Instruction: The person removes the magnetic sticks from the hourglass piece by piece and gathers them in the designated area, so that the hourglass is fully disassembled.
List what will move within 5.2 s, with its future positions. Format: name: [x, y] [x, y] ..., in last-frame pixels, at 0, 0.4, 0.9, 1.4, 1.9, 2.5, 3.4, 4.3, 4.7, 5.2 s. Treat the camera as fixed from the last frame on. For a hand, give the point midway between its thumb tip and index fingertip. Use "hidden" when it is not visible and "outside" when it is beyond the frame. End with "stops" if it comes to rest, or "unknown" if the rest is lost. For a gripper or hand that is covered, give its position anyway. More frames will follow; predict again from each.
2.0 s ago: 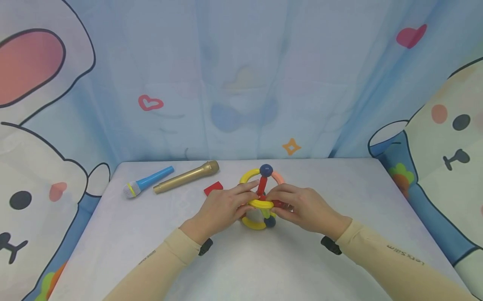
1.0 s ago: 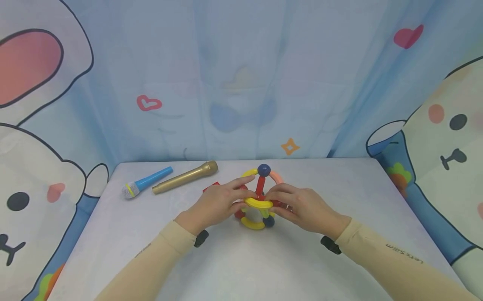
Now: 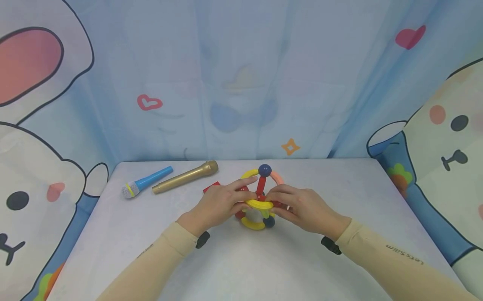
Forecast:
yellow curved magnetic stick: [260, 205] [258, 207] [258, 207] [257, 207] [257, 206] [256, 206] [257, 202] [252, 204] [245, 202] [234, 215]
left hand: [266, 202] [266, 203] [266, 203] [266, 203] [266, 203] [265, 202] [264, 203] [260, 202] [255, 201] [244, 211]

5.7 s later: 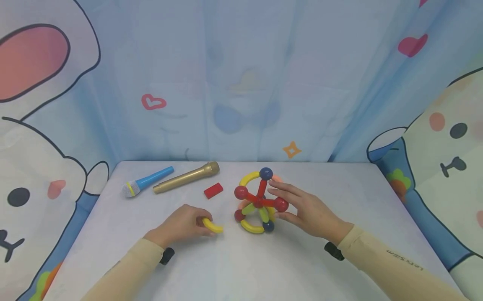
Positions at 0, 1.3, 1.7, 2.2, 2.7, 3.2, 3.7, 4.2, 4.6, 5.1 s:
yellow curved magnetic stick: [212, 227] [194, 225] [191, 223] hidden hidden hidden hidden hidden hidden hidden
left hand: [228, 226] [213, 224] [216, 215] [262, 193] [263, 192] stops

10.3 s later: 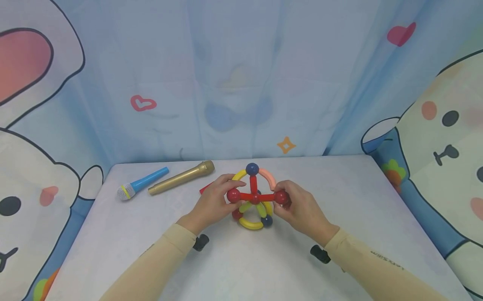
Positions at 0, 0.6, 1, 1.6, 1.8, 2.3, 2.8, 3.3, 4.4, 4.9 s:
red magnetic ball: [281, 197] [281, 198] [282, 198] [285, 198] [294, 197] [306, 202] [307, 204] [307, 205] hidden [307, 206]
right hand: [287, 197] [286, 198] [287, 198] [289, 197] [298, 196] [314, 200] [315, 202] [317, 203] [297, 204] [276, 209]

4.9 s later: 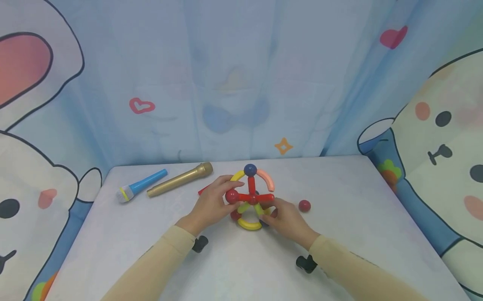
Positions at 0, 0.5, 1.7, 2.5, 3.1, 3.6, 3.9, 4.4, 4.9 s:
right hand: [274, 209] [272, 207] [279, 186] [276, 182] [273, 195] [273, 199] [272, 199] [270, 199] [268, 199]

